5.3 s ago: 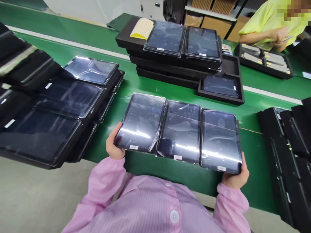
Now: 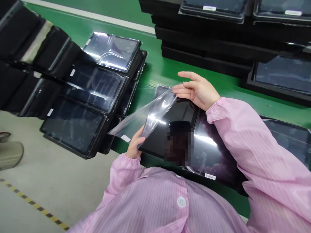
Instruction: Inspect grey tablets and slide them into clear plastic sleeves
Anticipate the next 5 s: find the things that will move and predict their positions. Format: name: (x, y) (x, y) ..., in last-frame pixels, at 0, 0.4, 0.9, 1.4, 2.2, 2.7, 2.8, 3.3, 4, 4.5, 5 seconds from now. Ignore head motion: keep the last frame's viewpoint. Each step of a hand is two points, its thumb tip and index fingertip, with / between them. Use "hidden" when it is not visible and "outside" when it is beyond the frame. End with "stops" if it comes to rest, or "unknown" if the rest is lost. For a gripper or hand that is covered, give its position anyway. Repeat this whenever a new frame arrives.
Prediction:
clear plastic sleeve: (145, 118) (148, 117) (148, 116) (164, 126) (168, 124) stops
clear plastic sleeve: (214, 149) (214, 149) (214, 149) (214, 149) (221, 165) (248, 182) (245, 176) (214, 154) (200, 159) (219, 145) (221, 127)
left hand: (145, 136)/(149, 123) (146, 137)/(150, 124) (146, 136)/(152, 123) (172, 143)/(176, 127) (186, 163)/(189, 133) (184, 157)/(189, 134) (181, 154)/(190, 134) (190, 147)/(190, 130) (180, 138)/(195, 141) (191, 143)/(191, 134) (178, 135)/(196, 140)
right hand: (183, 86)/(177, 74) (183, 86)/(178, 76) (183, 86)/(177, 76) (253, 96)/(245, 91) (256, 173)/(257, 181) outside outside (235, 182)/(233, 178) (223, 209)/(227, 187) (243, 174)/(258, 159) (251, 148)/(255, 136)

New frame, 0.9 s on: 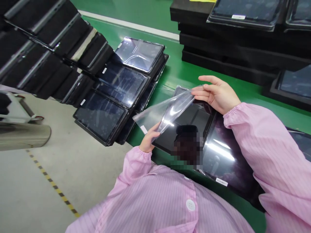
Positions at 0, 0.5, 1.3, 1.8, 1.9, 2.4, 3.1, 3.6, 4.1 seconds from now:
clear plastic sleeve: (164, 114) (179, 124) (183, 123) stops
clear plastic sleeve: (227, 155) (227, 155) (237, 169) (268, 189) (264, 182) (228, 158) (213, 160) (235, 150) (238, 132)
left hand: (160, 133)/(166, 121) (185, 142)/(190, 127) (197, 165)/(203, 134) (195, 158)/(203, 135) (192, 154)/(204, 135) (203, 149)/(204, 131) (195, 137)/(212, 141) (205, 144)/(205, 135) (192, 135)/(209, 142)
right hand: (201, 89)/(197, 79) (277, 104)/(268, 98) (276, 185)/(277, 193) outside outside (251, 188)/(251, 183) (236, 214)/(243, 191) (260, 184)/(281, 167) (272, 157)/(278, 145)

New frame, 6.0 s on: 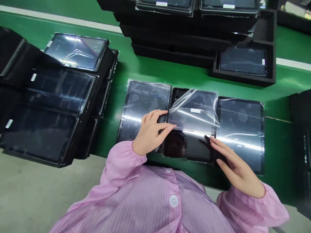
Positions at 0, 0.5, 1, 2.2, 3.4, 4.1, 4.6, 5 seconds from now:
grey tablet: (240, 135) (240, 135) (240, 135) (236, 137) (240, 135) (232, 136) (244, 139) (272, 160)
clear plastic sleeve: (193, 110) (189, 124) (185, 125) stops
clear plastic sleeve: (240, 135) (240, 135) (240, 135) (235, 132) (192, 160) (231, 136) (241, 136) (266, 154)
left hand: (169, 126)/(176, 128) (200, 150)/(204, 140) (226, 165)/(223, 162) (211, 154)/(207, 160) (214, 147)/(209, 126) (215, 147)/(215, 132) (219, 151)/(218, 128) (136, 128)/(124, 115)
right hand: (218, 159)/(210, 144) (260, 161)/(261, 152) (269, 164)/(267, 153) (269, 165)/(255, 155) (226, 202)/(210, 192) (250, 156)/(256, 146) (272, 154)/(268, 146) (297, 181)/(310, 168)

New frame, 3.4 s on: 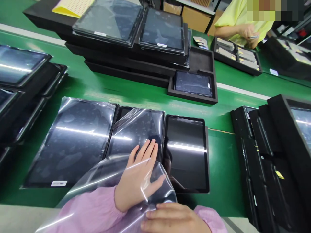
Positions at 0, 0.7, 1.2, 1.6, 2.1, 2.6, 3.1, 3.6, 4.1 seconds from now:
grey tablet: (75, 141) (75, 141) (75, 141) (75, 141) (63, 150) outside (137, 162) (139, 148) (135, 151)
grey tablet: (186, 153) (186, 153) (191, 157) (210, 178) (152, 160) (129, 157) outside hidden hidden
clear plastic sleeve: (75, 141) (75, 141) (75, 141) (75, 141) (63, 150) outside (137, 162) (139, 148) (135, 151)
clear plastic sleeve: (117, 197) (186, 152) (193, 152) (212, 169) (159, 153) (139, 148) hidden hidden hidden
left hand: (162, 170)/(158, 146) (165, 169)/(167, 152) (168, 173)/(167, 147) (54, 160)/(44, 143) (12, 165)/(33, 156) unknown
right hand: outside (197, 174)/(205, 162) (207, 172)/(212, 160) (229, 198)/(236, 182) (168, 174)/(181, 150) (146, 167)/(156, 151) (148, 178)/(158, 148) (155, 152)/(162, 142) (150, 150)/(158, 145)

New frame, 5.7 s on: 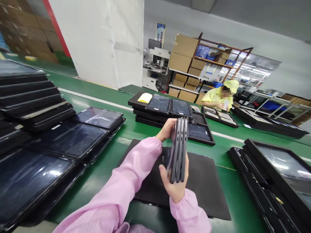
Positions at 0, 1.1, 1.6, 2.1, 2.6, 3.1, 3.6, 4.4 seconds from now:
grey tablet: (173, 150) (178, 152) (179, 153) (179, 154) (179, 150) (177, 152) (181, 149) (180, 145)
grey tablet: (185, 150) (189, 154) (190, 155) (190, 156) (189, 152) (187, 154) (191, 151) (191, 147)
grey tablet: (180, 150) (184, 151) (186, 152) (187, 153) (185, 150) (184, 151) (188, 148) (187, 144)
clear plastic sleeve: (170, 152) (174, 153) (174, 155) (175, 155) (174, 151) (173, 153) (176, 150) (175, 146)
left hand: (186, 117)/(178, 128) (180, 119)/(181, 131) (182, 119)/(183, 132) (182, 120)/(183, 133) (183, 119)/(179, 130) (182, 119)/(179, 131) (183, 118)/(182, 130) (180, 117)/(182, 129)
right hand: (160, 164)/(181, 142) (184, 171)/(191, 145) (181, 170)/(192, 145) (188, 166)/(192, 146) (173, 175)/(189, 142) (171, 177)/(187, 142) (173, 171)/(191, 141) (167, 165)/(191, 138)

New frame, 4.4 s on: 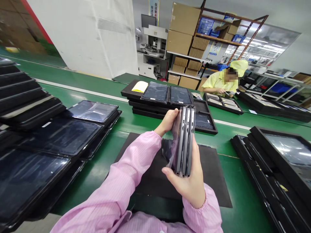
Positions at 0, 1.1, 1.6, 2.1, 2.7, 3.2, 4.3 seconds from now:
grey tablet: (178, 140) (177, 144) (175, 151) (177, 159) (174, 163) (183, 161) (187, 167)
grey tablet: (190, 142) (190, 145) (189, 153) (190, 161) (188, 166) (204, 165) (212, 163)
grey tablet: (185, 141) (184, 145) (183, 152) (184, 160) (182, 165) (198, 163) (206, 164)
clear plastic sleeve: (173, 141) (171, 144) (171, 151) (171, 158) (169, 161) (181, 161) (185, 167)
left hand: (178, 107)/(180, 120) (180, 109)/(175, 121) (178, 111)/(180, 124) (181, 116)/(184, 128) (182, 120)/(186, 132) (189, 124)/(191, 133) (203, 146)/(213, 138)
right hand: (162, 165)/(190, 133) (162, 166)/(187, 134) (172, 173)/(182, 141) (176, 177)/(175, 141) (171, 186)/(171, 139) (188, 173)/(203, 148) (198, 168)/(200, 153)

